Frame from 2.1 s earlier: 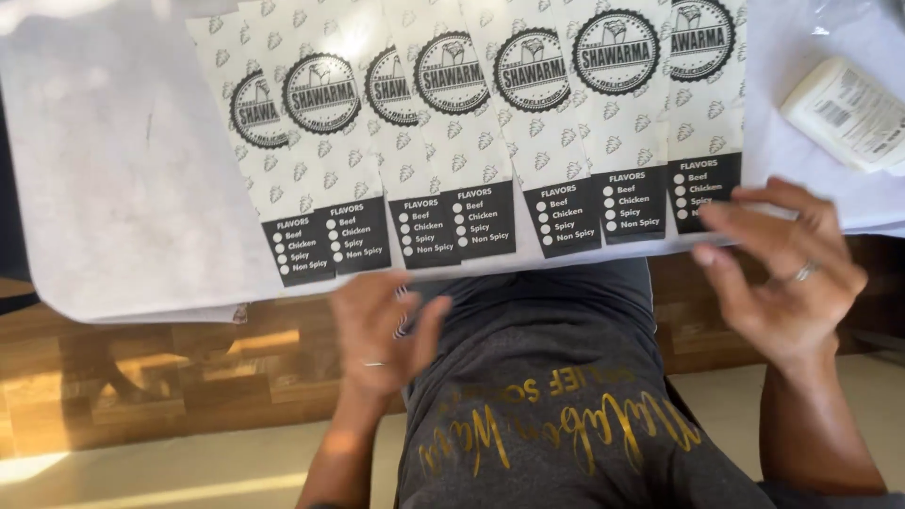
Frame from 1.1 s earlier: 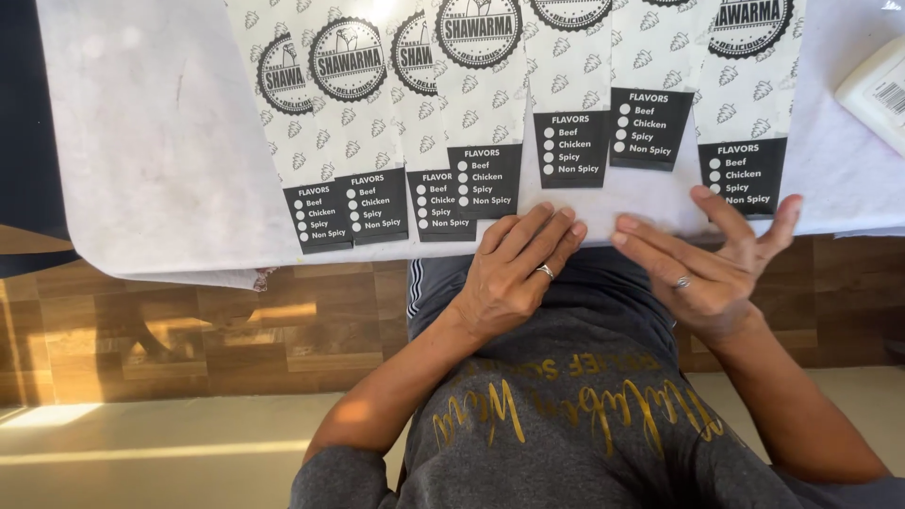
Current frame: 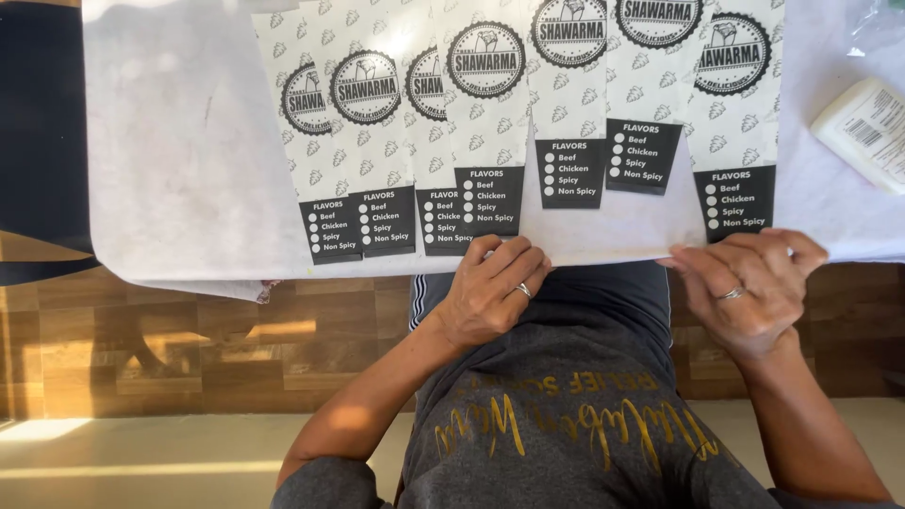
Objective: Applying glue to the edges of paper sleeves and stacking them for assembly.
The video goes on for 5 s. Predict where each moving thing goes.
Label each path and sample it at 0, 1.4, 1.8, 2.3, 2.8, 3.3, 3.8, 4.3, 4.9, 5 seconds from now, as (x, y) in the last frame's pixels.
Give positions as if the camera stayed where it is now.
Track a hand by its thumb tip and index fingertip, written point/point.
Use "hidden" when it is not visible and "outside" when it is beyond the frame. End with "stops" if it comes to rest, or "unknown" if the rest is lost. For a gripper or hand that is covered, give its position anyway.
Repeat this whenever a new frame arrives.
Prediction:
stack of black and white shawarma paper sleeves: (502, 134) (479, 126) (503, 130) (501, 150) (490, 128) (447, 141) (447, 127) (457, 157) (543, 151) (540, 157)
left hand: (550, 261)/(543, 270) (476, 129)/(387, 85) (505, 133)/(459, 140) (510, 199)/(459, 137) (495, 183)/(394, 125) (452, 175)/(406, 161) (457, 171)/(406, 146) (503, 185)/(473, 154) (447, 181)/(387, 135) (453, 176)/(399, 122)
right hand: (660, 248)/(676, 253) (514, 186)/(557, 97) (538, 135)/(582, 63) (526, 145)/(582, 73) (529, 148)/(532, 76) (557, 126)/(558, 129) (552, 131)/(564, 128) (557, 186)/(619, 115) (699, 144)/(715, 117) (704, 137)/(716, 94)

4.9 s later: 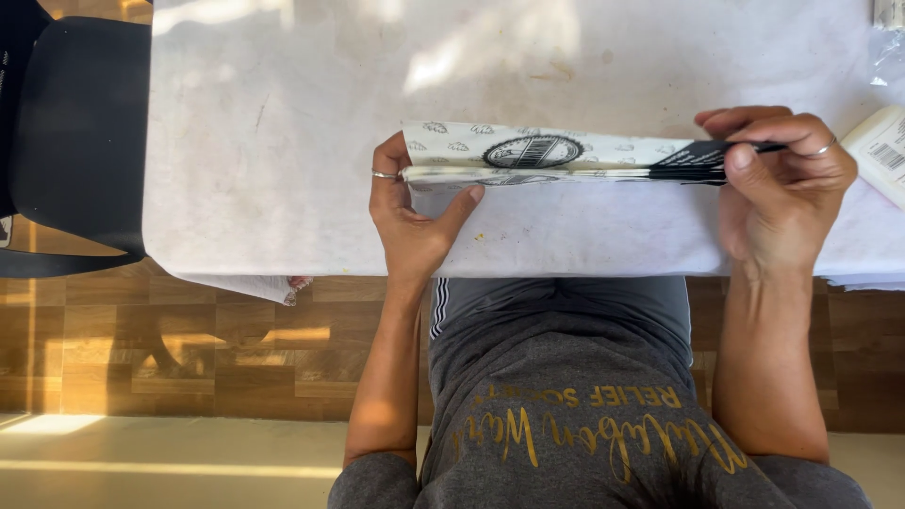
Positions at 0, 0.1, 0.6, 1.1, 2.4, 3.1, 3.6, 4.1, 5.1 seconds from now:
left hand: (477, 185)/(424, 140) (484, 181)/(436, 128) (487, 177)/(440, 126) (484, 174)/(435, 129) (493, 169)/(445, 125) (482, 166)/(438, 128) (482, 168)/(439, 127) stops
right hand: (723, 157)/(739, 133) (729, 151)/(740, 111) (748, 137)/(762, 125) (742, 123)/(759, 111) (727, 198)/(765, 143) (720, 180)/(735, 174) (723, 183)/(742, 168) (726, 206)/(747, 166) (760, 177)/(769, 171)

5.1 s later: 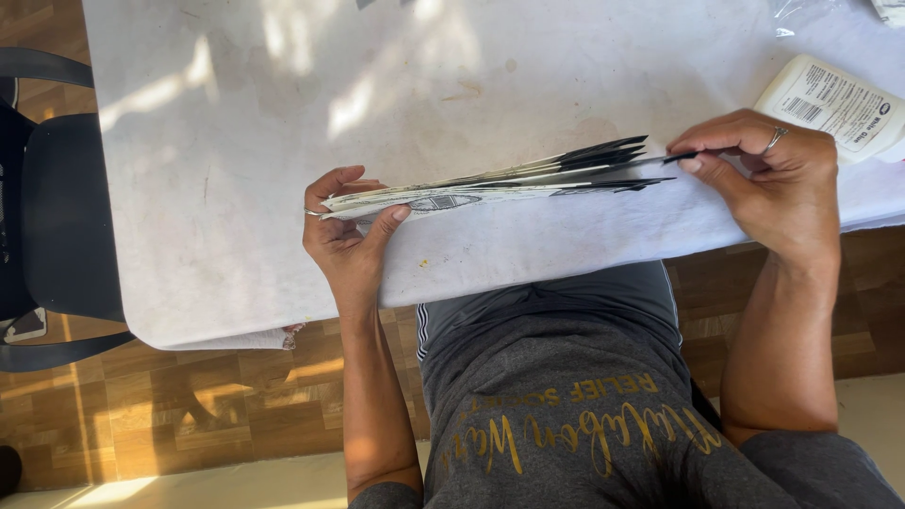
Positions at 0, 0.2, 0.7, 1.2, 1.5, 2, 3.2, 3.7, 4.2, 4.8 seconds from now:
stack of black and white shawarma paper sleeves: (495, 182) (493, 184) (493, 185) (495, 183) (499, 182) (501, 182) (500, 181) (499, 187) (529, 232) (479, 286)
left hand: (405, 203)/(356, 173) (409, 205)/(358, 175) (411, 206)/(363, 174) (420, 206)/(371, 175) (420, 205)/(376, 175) (424, 205)/(375, 174) (422, 204)/(380, 175) (421, 203)/(378, 177) (430, 221)/(337, 163) (668, 288)/(679, 307)
right hand: (675, 156)/(680, 149) (659, 158)/(664, 147) (658, 162)/(670, 160) (663, 199)/(692, 107) (645, 196)/(682, 147) (670, 163)/(674, 159) (660, 163)/(662, 115) (642, 184)/(660, 155) (657, 232)/(717, 168) (664, 297)/(664, 284)

